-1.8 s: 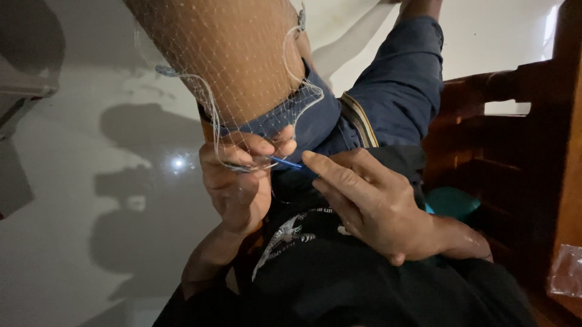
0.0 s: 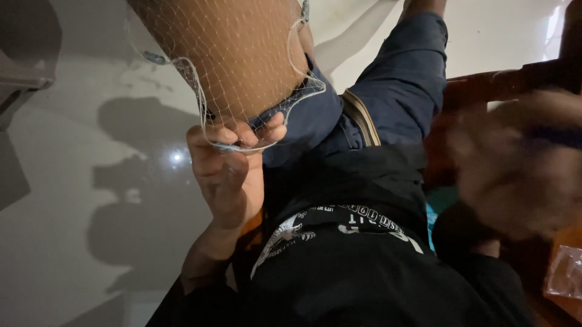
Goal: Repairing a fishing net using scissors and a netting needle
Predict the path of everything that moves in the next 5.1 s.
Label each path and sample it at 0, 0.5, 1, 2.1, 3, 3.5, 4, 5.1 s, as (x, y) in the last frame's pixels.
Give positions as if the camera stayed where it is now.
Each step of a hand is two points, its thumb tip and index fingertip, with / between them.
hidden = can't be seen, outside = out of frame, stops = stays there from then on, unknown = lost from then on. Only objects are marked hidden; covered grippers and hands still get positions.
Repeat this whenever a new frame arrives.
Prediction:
fishing net with sinkers: (246, 77) (243, 79) (245, 79) (195, 76) (245, 91) (259, 107) (242, 91) (258, 78)
blue netting needle: (553, 136) (321, 160) (301, 154) hidden hidden hidden (214, 45) (279, 180)
left hand: (237, 155)/(233, 140) (237, 157)/(232, 140) (250, 160)/(237, 144) (264, 139)/(275, 127) (261, 158)/(236, 147) (259, 150)/(237, 152) (256, 143)/(231, 144) (283, 168)/(241, 139)
right hand: (528, 138)/(530, 123) (351, 160)/(339, 144) (325, 168)/(315, 142) unknown

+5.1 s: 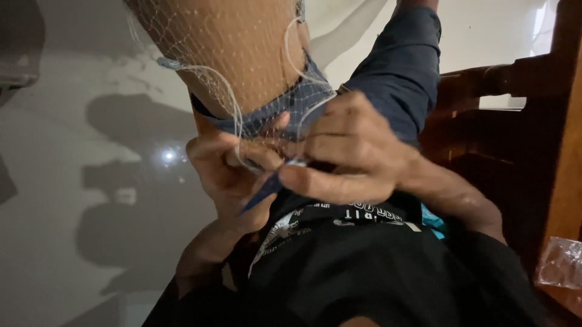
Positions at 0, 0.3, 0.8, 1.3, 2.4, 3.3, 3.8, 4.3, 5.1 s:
fishing net with sinkers: (250, 80) (252, 74) (257, 68) (261, 68) (256, 75) (255, 70) (246, 70) (251, 74) (227, 61)
blue netting needle: (273, 184) (280, 200) (338, 179) (370, 230) (414, 254) (339, 275) (336, 287) (245, 300) (287, 278)
left hand: (277, 172)/(233, 143) (255, 160)/(255, 120) (280, 147)/(245, 126) (276, 151)/(241, 118) (268, 167)/(264, 154) (289, 145)/(252, 156) (253, 167)/(265, 160) (257, 191)/(265, 181) (231, 152)/(212, 145)
right hand: (282, 154)/(284, 167) (259, 176)/(273, 192) (323, 192)/(314, 161) (331, 221)/(323, 212) (350, 231)/(347, 240) (317, 259)/(296, 251) (300, 273)/(283, 259) (251, 254)/(221, 241) (268, 259)/(250, 241)

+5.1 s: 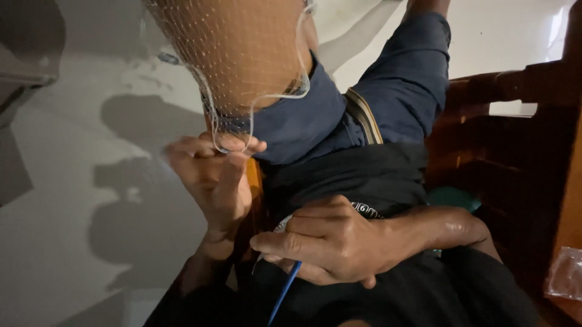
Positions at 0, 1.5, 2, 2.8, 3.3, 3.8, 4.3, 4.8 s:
fishing net with sinkers: (238, 65) (243, 79) (247, 79) (257, 81) (265, 84) (264, 81) (272, 71) (269, 59)
blue netting needle: (291, 277) (290, 148) (282, 138) (287, 156) (279, 215) (295, 273) (349, 183) (331, 215)
left hand: (240, 153)/(222, 146) (234, 156)/(241, 156) (243, 157)/(251, 156) (261, 172)/(264, 168) (269, 168)/(272, 164) (284, 149)/(282, 152) (292, 159)/(303, 158) (285, 136)/(285, 151)
right hand: (273, 258)/(256, 239) (335, 186)/(306, 123) (310, 123)/(289, 116) (308, 173)/(288, 147) (286, 231)/(264, 250) (294, 257)/(284, 257) (321, 199)/(318, 170) (312, 199)/(299, 195)

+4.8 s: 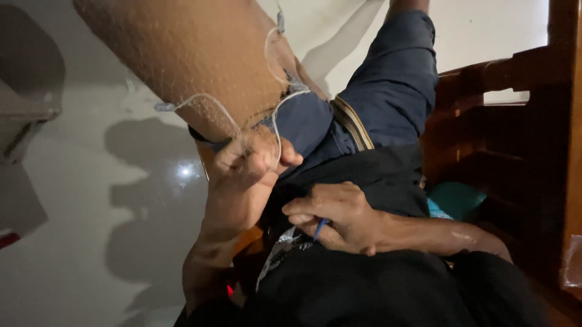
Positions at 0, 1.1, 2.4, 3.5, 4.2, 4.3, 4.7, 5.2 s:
fishing net with sinkers: (236, 86) (224, 83) (210, 114) (210, 112) (217, 112) (216, 112) (230, 112) (246, 102)
blue netting needle: (320, 228) (385, 152) (265, 242) (283, 176) (260, 188) (261, 191) (244, 248) (293, 311)
left hand: (259, 159)/(264, 171) (264, 155)/(267, 159) (221, 188)/(221, 189) (223, 180)/(231, 178) (230, 190)/(243, 191) (231, 194)/(244, 195) (255, 199)/(259, 201) (275, 178)/(283, 173)
right hand: (300, 214)/(286, 211) (303, 195)/(295, 196) (284, 234)/(252, 205) (316, 161)/(290, 166) (325, 215)/(276, 169) (299, 191)/(273, 174) (253, 197)/(246, 225) (290, 293)/(280, 294)

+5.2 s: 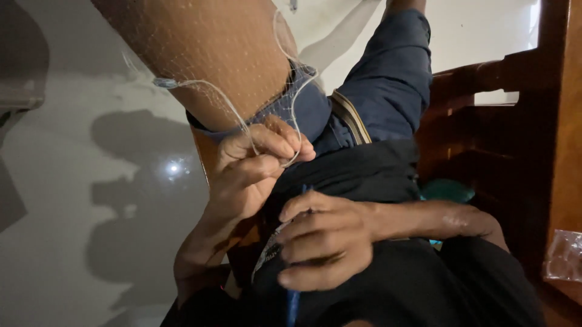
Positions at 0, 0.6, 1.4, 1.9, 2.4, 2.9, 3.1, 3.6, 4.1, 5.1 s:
fishing net with sinkers: (250, 82) (246, 74) (240, 74) (224, 71) (181, 104) (268, 86) (268, 93) (257, 84) (243, 80) (244, 76)
blue netting needle: (295, 295) (339, 189) (414, 205) (396, 172) (344, 161) (351, 111) (351, 111) (351, 106) (397, 169) (503, 322)
left hand: (278, 163)/(286, 157) (268, 143)/(279, 150) (277, 136)/(287, 139) (234, 143)/(251, 134) (182, 185)/(170, 168) (271, 149)/(267, 146) (270, 144)/(265, 146) (282, 158)/(269, 157) (272, 148)/(257, 156) (285, 135)/(266, 138)
right hand: (292, 278)/(282, 278) (306, 178)/(295, 163) (350, 225)/(333, 227) (340, 184)/(323, 157) (339, 182)/(314, 155) (326, 120)/(322, 113) (333, 116)/(330, 114) (331, 103)/(332, 108) (376, 182)/(358, 153) outside

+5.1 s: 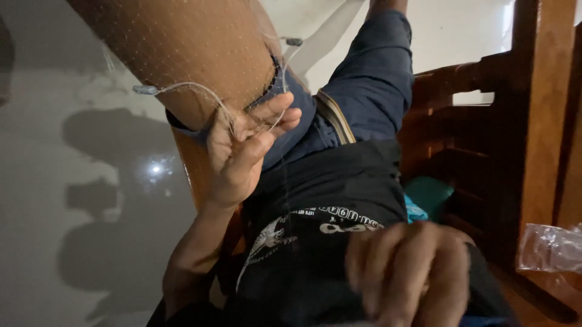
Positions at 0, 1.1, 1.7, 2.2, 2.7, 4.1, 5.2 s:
fishing net with sinkers: (223, 73) (209, 78) (212, 73) (212, 75) (212, 77) (214, 78) (228, 76)
scissors with striped blades: hidden hidden (412, 117) (340, 164) (334, 146) (358, 135) (337, 113)
left hand: (268, 134)/(248, 138) (258, 144)/(229, 151) (255, 142)/(232, 144) (260, 136)/(236, 143) (258, 138)/(235, 144) (239, 152)/(235, 157) (257, 136)/(243, 141)
right hand: outside (406, 168)/(408, 153) (392, 133)/(387, 117) (360, 178)/(347, 148) (349, 154)/(347, 132) (347, 163)/(335, 127) (302, 119)/(296, 135)

